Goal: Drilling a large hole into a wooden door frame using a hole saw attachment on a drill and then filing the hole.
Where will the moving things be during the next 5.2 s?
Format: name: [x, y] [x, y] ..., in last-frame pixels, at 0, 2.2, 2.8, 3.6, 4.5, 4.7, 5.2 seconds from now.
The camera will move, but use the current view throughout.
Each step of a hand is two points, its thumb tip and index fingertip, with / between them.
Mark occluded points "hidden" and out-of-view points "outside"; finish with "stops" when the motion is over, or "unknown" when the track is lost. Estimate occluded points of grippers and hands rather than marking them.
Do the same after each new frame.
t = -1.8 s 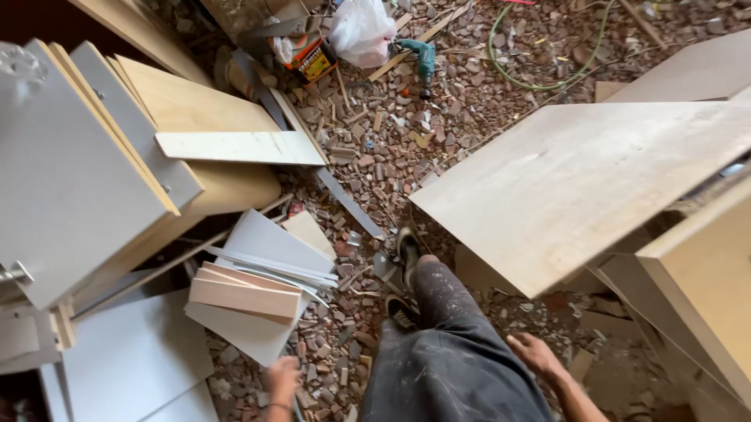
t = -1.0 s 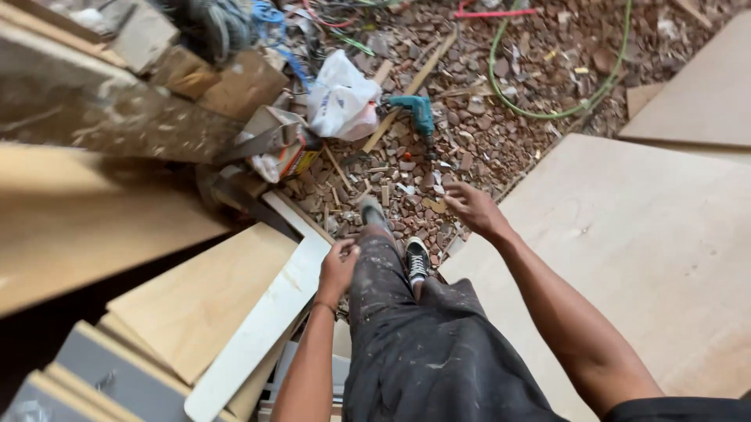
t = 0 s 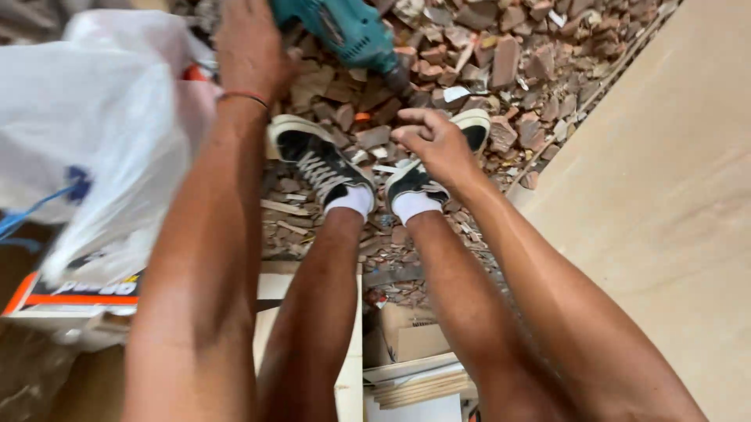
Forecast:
teal corded drill with hole saw: [340, 23] hidden hidden outside outside outside outside
left hand: [296, 47]/outside outside outside outside outside outside outside

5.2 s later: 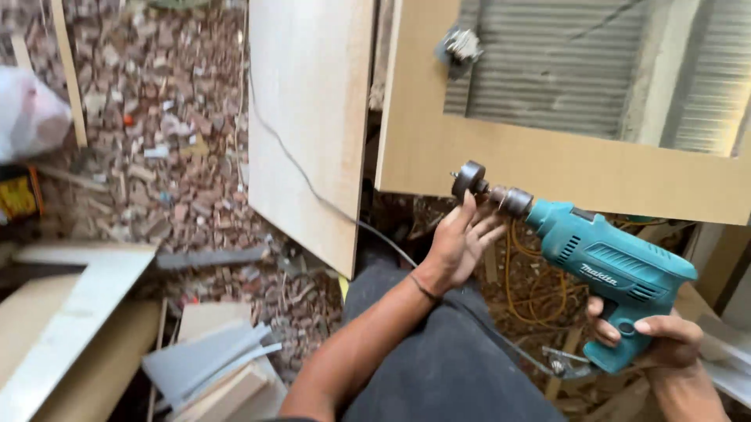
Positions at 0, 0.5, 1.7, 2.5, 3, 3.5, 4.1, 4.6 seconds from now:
teal corded drill with hole saw: [604, 258] [500, 282] [513, 276] [491, 220] [538, 277] [535, 195] [503, 134] [488, 118]
left hand: [466, 202]/[487, 197] [437, 183]/[452, 184] [454, 180]/[453, 183] [458, 177]/[458, 181] [461, 165]/[469, 177] [442, 154]/[467, 161] [525, 154]/[504, 104] [484, 68]/[466, 92]
right hand: [645, 327]/[599, 276] [562, 329]/[523, 263] [616, 343]/[594, 311] unknown

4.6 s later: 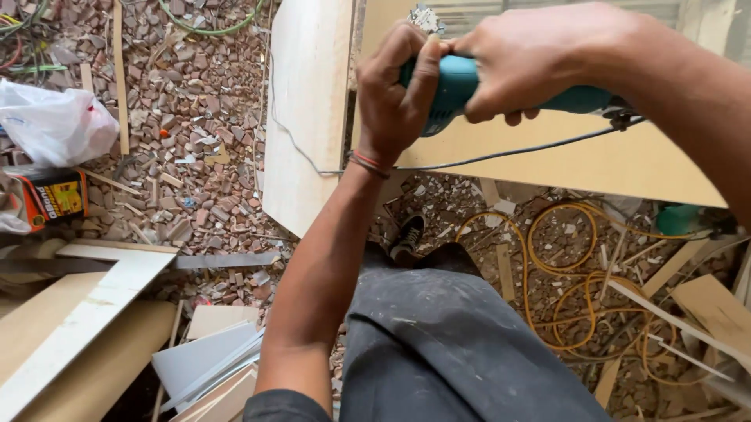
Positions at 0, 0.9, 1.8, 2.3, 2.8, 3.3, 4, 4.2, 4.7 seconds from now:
left hand: [436, 36]/[427, 62] [442, 38]/[434, 57] [438, 40]/[433, 58] [442, 41]/[438, 57] [448, 40]/[443, 54] [445, 42]/[441, 56] [446, 48]/[439, 62] stops
right hand: [485, 111]/[482, 80] [489, 112]/[475, 82] [492, 107]/[476, 86] [496, 109]/[478, 88] [501, 106]/[481, 90] [499, 105]/[477, 85] [501, 108]/[491, 98] [498, 110]/[484, 98] [497, 111]/[484, 94]

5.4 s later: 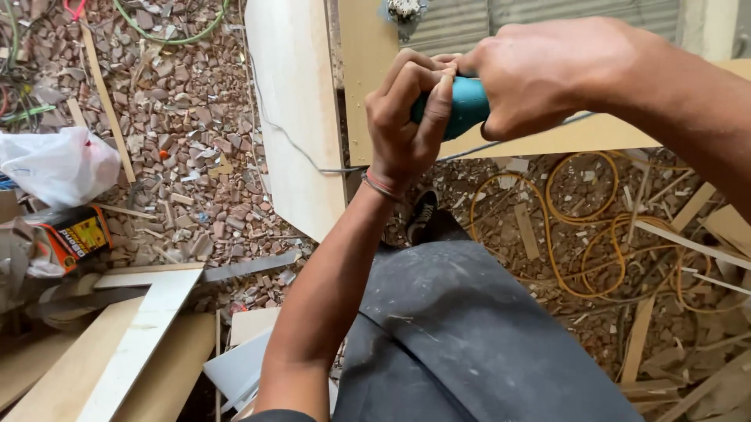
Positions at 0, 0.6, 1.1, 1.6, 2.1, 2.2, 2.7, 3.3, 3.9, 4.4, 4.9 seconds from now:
teal corded drill with hole saw: [465, 102] [467, 104] [456, 115] [450, 104] [452, 105] [454, 100] stops
left hand: [450, 74]/[443, 88] [455, 77]/[450, 79] [469, 86]/[460, 79] [470, 82]/[458, 75] [468, 76]/[457, 70] stops
right hand: [508, 122]/[490, 102] [505, 130]/[482, 102] [516, 132]/[502, 109] [515, 120]/[503, 101] [519, 118]/[510, 100] [519, 113]/[505, 95] [512, 108]/[500, 84] [522, 106]/[510, 84] [523, 100]/[511, 85] stops

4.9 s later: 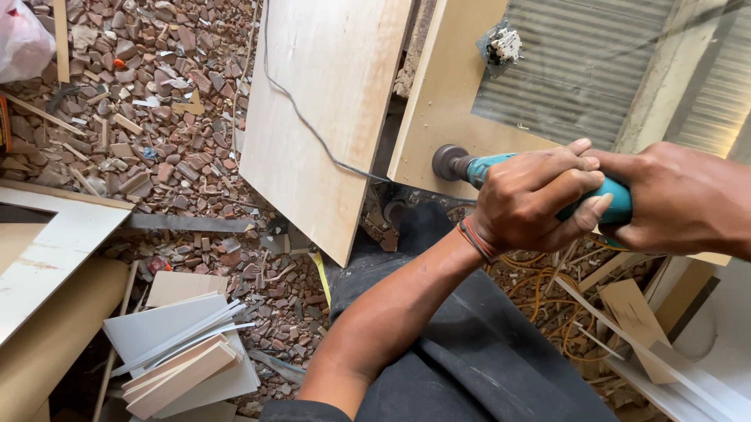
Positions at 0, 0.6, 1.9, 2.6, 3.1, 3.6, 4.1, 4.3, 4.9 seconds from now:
teal corded drill with hole saw: [547, 188] [547, 187] [550, 193] [576, 212] [589, 222] [581, 227] stops
left hand: [606, 196]/[592, 181] [606, 197]/[592, 180] [610, 205]/[597, 187] [607, 216]/[601, 200] [599, 210]/[591, 199] [597, 210]/[585, 203] [591, 208]/[579, 203] stops
right hand: [599, 209]/[586, 181] [602, 218]/[584, 183] [596, 218]/[579, 189] [607, 238]/[585, 204] [624, 244]/[590, 211] [627, 249]/[599, 218] [628, 258]/[571, 203] [631, 252]/[568, 191] [624, 257]/[576, 216]

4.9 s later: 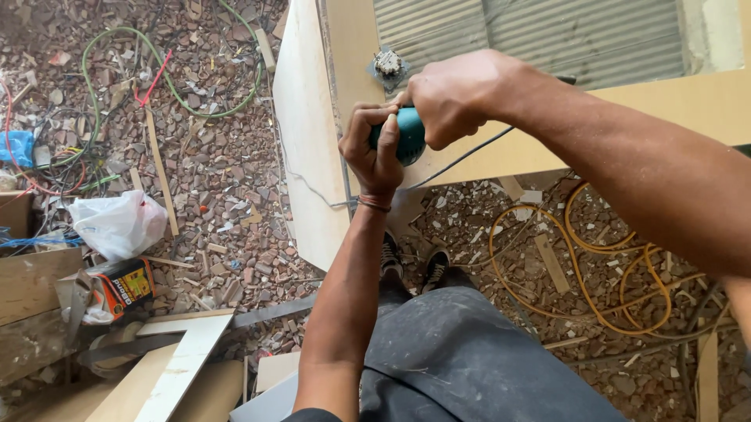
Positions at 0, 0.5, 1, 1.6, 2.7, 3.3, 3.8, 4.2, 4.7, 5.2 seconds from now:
teal corded drill with hole saw: [406, 134] [406, 132] [403, 132] [405, 137] [404, 127] [393, 117] [389, 133] [396, 120] [394, 131] [391, 127]
left hand: [389, 117]/[389, 116] [387, 117]/[387, 115] [385, 118]/[386, 115] [389, 116]/[385, 114] [413, 275]/[418, 276] outside unknown
right hand: [450, 132]/[417, 128] [448, 131]/[430, 121] [447, 126]/[410, 125] [450, 128]/[404, 113] [455, 120]/[419, 116] [437, 112]/[400, 95] [439, 128]/[399, 113] [443, 119]/[414, 107] [444, 124]/[449, 120] [440, 122]/[423, 116]

